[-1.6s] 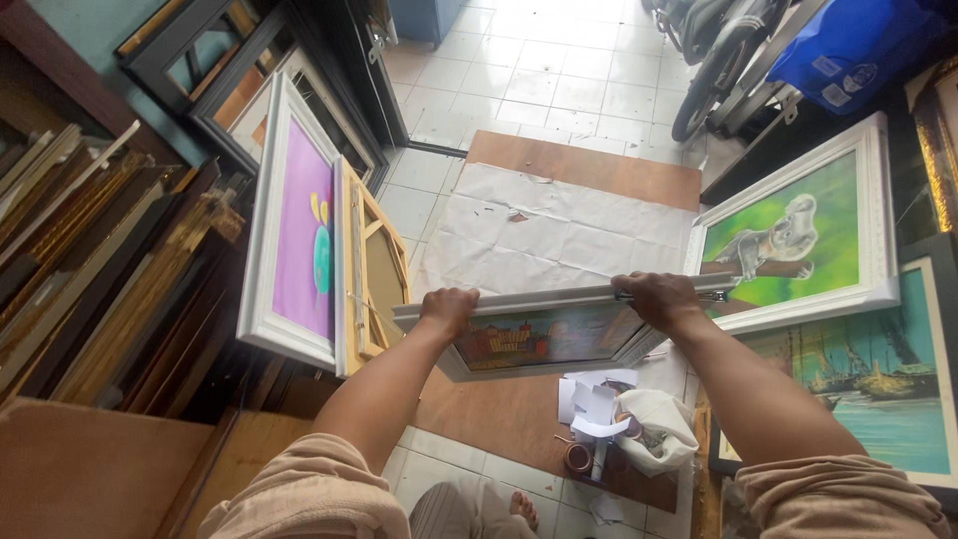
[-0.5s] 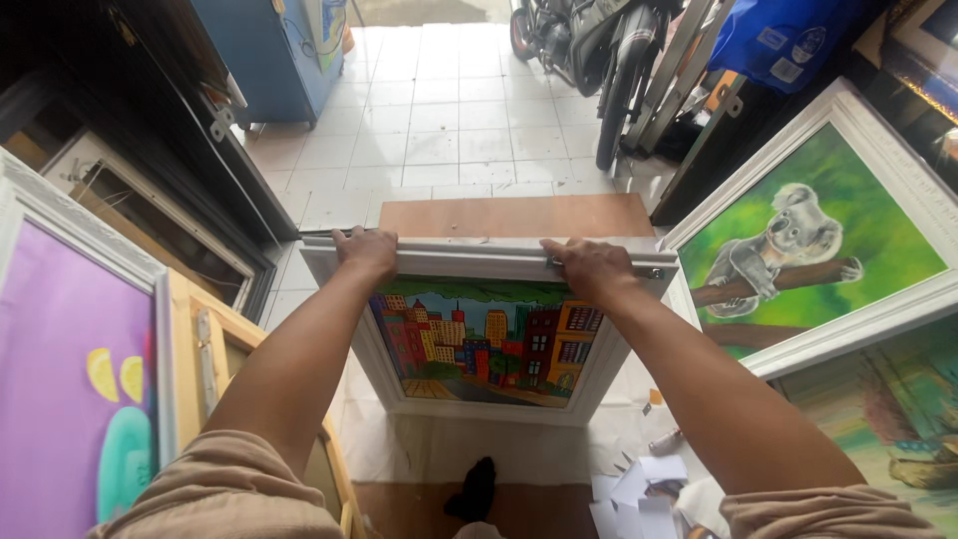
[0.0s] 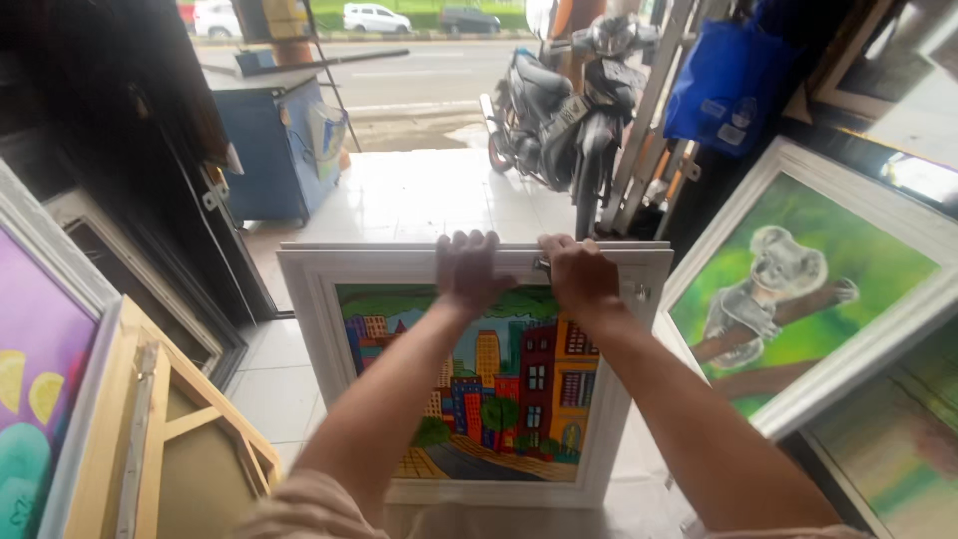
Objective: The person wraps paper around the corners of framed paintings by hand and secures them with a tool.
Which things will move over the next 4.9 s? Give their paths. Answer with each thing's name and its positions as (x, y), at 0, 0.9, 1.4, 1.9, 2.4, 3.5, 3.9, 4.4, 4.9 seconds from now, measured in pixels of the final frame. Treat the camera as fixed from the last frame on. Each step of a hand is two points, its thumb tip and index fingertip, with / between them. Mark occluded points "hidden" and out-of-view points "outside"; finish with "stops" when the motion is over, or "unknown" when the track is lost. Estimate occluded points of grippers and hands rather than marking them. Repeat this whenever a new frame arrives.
white-framed cityscape painting: (467, 377) (464, 371) (459, 363) (460, 360) (458, 370) (482, 368) (499, 362) stops
metal stapler with teal trim: (587, 275) (584, 285) (582, 282) (578, 287) (689, 319) outside stops
left hand: (512, 291)/(493, 256) (531, 281)/(525, 261) (535, 275)/(526, 257) (547, 281)/(526, 261) (653, 328)/(628, 270) (657, 325)/(633, 283) (655, 317)/(639, 279) (651, 309)/(629, 275) unknown
right hand: (552, 266)/(548, 256) (537, 273)/(537, 257) (537, 268)/(540, 249) (540, 263)/(541, 251) (676, 318)/(685, 279) outside outside outside outside

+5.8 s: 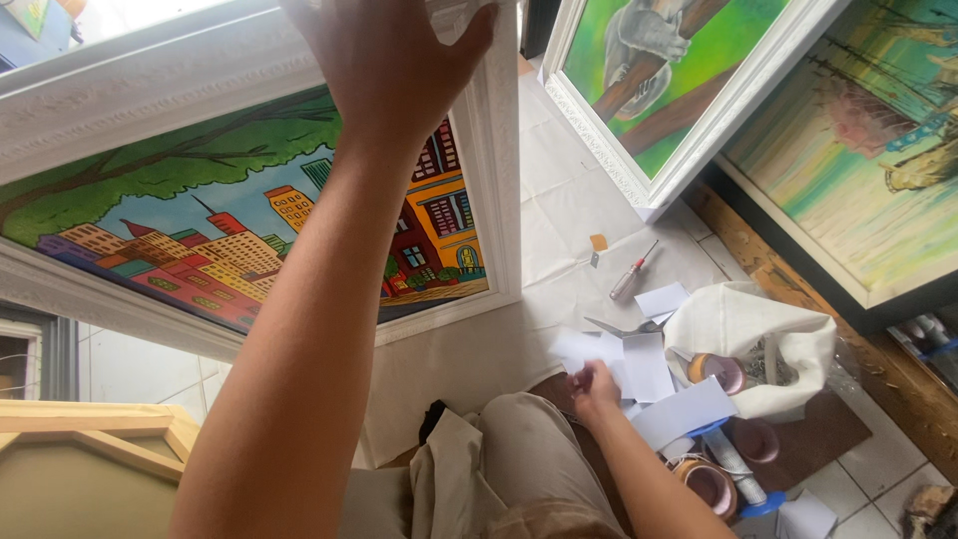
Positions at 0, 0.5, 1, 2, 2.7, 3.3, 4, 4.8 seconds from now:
white-framed cityscape painting: (277, 202) (268, 201) (231, 243) (259, 234) (252, 242) (289, 203) (268, 205) (197, 473)
metal stapler with teal trim: hidden hidden hidden hidden hidden hidden (628, 358) (856, 305)
white paper piece: (587, 352) (584, 366) (542, 54) outside outside outside outside (590, 237)
left hand: (487, 5)/outside (493, 0)/outside outside outside outside outside (536, 2)/outside (611, 303)/(590, 225)
right hand: (580, 362)/(597, 360) (620, 372)/(620, 369) (563, 108)/(587, 96) (504, 46)/outside outside (612, 303)/(608, 300) (610, 341)/(621, 350) (670, 240)/(650, 193)

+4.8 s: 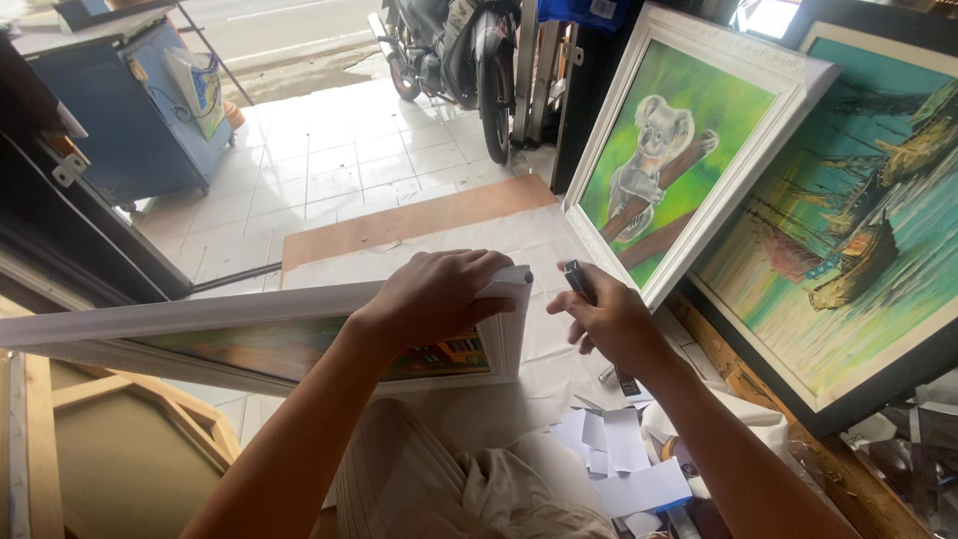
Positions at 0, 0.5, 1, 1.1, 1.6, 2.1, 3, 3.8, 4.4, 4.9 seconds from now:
white-framed cityscape painting: (314, 344) (302, 377) (330, 389) (334, 393) (337, 393) (336, 389) (302, 342) (323, 303) (329, 297) (331, 292)
metal stapler with teal trim: (596, 311) (562, 335) (553, 375) (553, 382) (553, 390) (556, 386) (566, 300) (541, 240) (523, 223) (523, 232)
white paper piece: (509, 284) (523, 353) (535, 427) (537, 434) (544, 439) (543, 438) (520, 325) (498, 207) (490, 172) (494, 172)
left hand: (505, 308)/(502, 274) (521, 375)/(520, 333) (503, 410)/(524, 382) (504, 408)/(524, 388) (507, 406)/(527, 389) (508, 400)/(524, 394) (515, 352)/(510, 314) (490, 203)/(468, 204) (489, 172)/(467, 174) (484, 170)/(471, 164)
right hand: (556, 295)/(556, 274) (562, 350)/(547, 316) (545, 446)/(542, 362) (543, 452)/(544, 367) (535, 444)/(548, 371) (525, 458)/(538, 367) (541, 351)/(528, 290) (523, 184)/(517, 197) (502, 154)/(513, 181) (521, 152)/(505, 169)

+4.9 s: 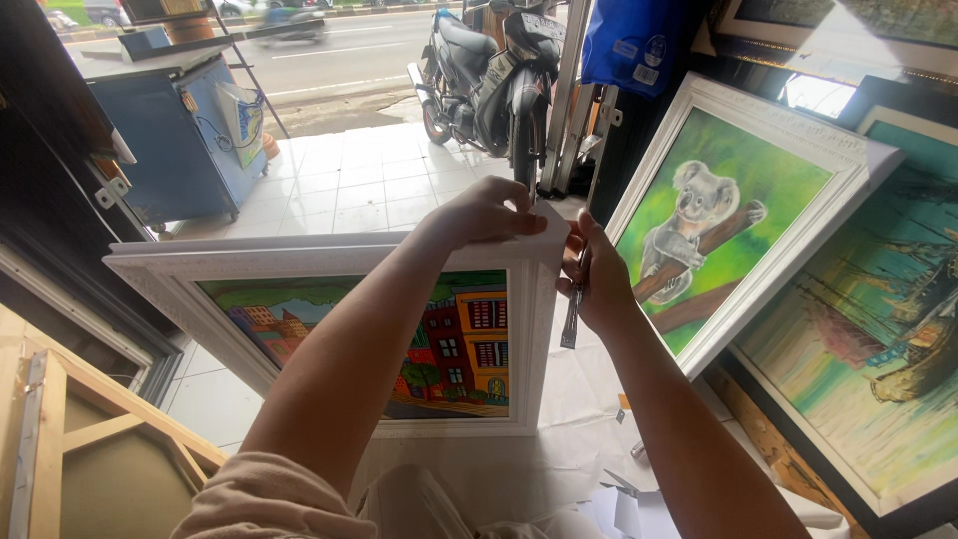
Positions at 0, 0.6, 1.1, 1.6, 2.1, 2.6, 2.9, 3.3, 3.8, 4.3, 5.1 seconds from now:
right hand: (581, 213)/(560, 227) (559, 217)/(572, 226) (562, 216)/(565, 226) (555, 223)/(586, 227) (552, 220)/(559, 241) (567, 234)/(568, 244) (571, 233)/(570, 248) (562, 239)/(567, 250) (556, 240)/(552, 254) (553, 228)/(556, 245) (554, 219)/(558, 240)

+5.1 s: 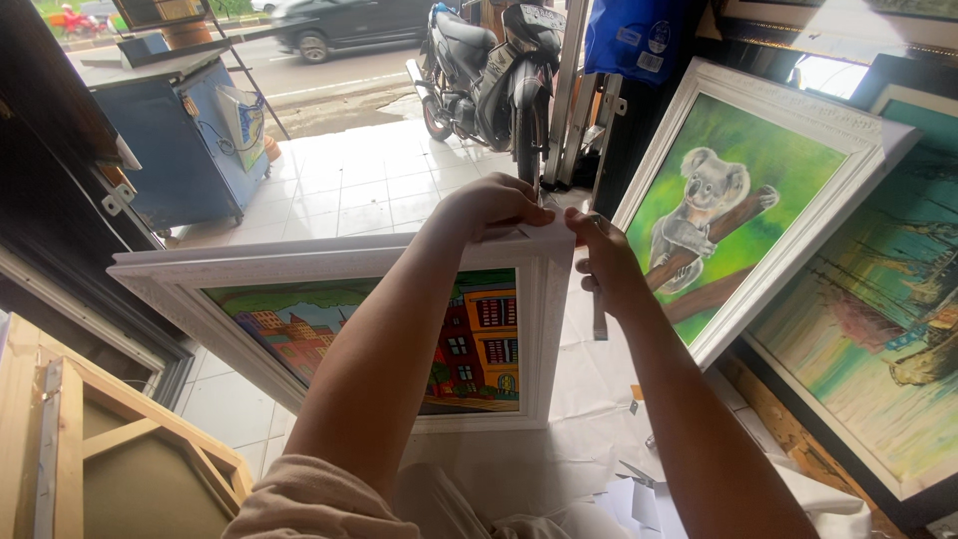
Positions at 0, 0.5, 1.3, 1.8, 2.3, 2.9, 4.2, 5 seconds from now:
white-framed cityscape painting: (377, 335) (382, 334) (411, 328) (427, 328) (394, 407) (404, 422) (375, 422) (373, 416)
metal stapler with teal trim: (596, 284) (590, 233) (605, 244) (640, 293) (612, 388) (567, 466) hidden hidden
white paper piece: (554, 229) (553, 229) (564, 248) (597, 305) (577, 460) (570, 510) (559, 495) (562, 483)
left hand: (550, 223)/(539, 214) (549, 220)/(537, 214) (554, 270)/(543, 234) (604, 333)/(573, 288) (603, 492)/(558, 428) outside/(548, 474) (570, 533)/(541, 445) (583, 522)/(549, 415)
right hand: (567, 209)/(569, 231) (547, 249)/(553, 205) (563, 271)/(570, 231) (594, 334)/(598, 285) (613, 410)/(591, 383) (594, 514)/(544, 455) (567, 521)/(517, 443) (555, 508)/(527, 452)

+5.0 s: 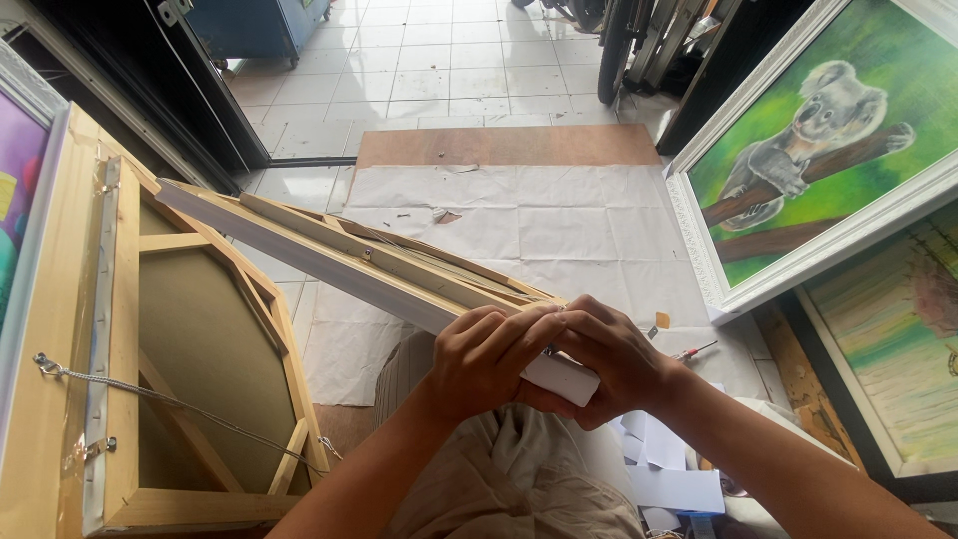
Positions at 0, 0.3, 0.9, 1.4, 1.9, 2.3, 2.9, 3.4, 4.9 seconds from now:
white-framed cityscape painting: (389, 273) (388, 263) (478, 204) (533, 191) (515, 161) (468, 209) (473, 207) (506, 199) (465, 216)
metal stapler with teal trim: hidden hidden (726, 146) (871, 113) (752, 152) (667, 271) (690, 381) (645, 466) (780, 348)
white paper piece: (563, 379) (565, 368) (682, 140) (838, 93) (676, 268) (616, 333) hidden hidden hidden
white paper piece: hidden hidden hidden hidden hidden (646, 400) (646, 400) (629, 403) (736, 377)
left hand: (574, 415)/(567, 310) (576, 382)/(573, 305) (512, 140)/(465, 58) (344, 62)/(361, 91) outside (630, 131)/(588, 106) (614, 150)/(588, 156) (609, 141)/(589, 154) (607, 151)/(576, 150)
right hand: (550, 398)/(535, 342) (550, 389)/(542, 340) (688, 155)/(708, 128) (811, 113)/(862, 67) (721, 141)/(746, 122) (650, 243)/(662, 236) (673, 345)/(679, 342) (612, 425)/(596, 411) (752, 347)/(756, 344)

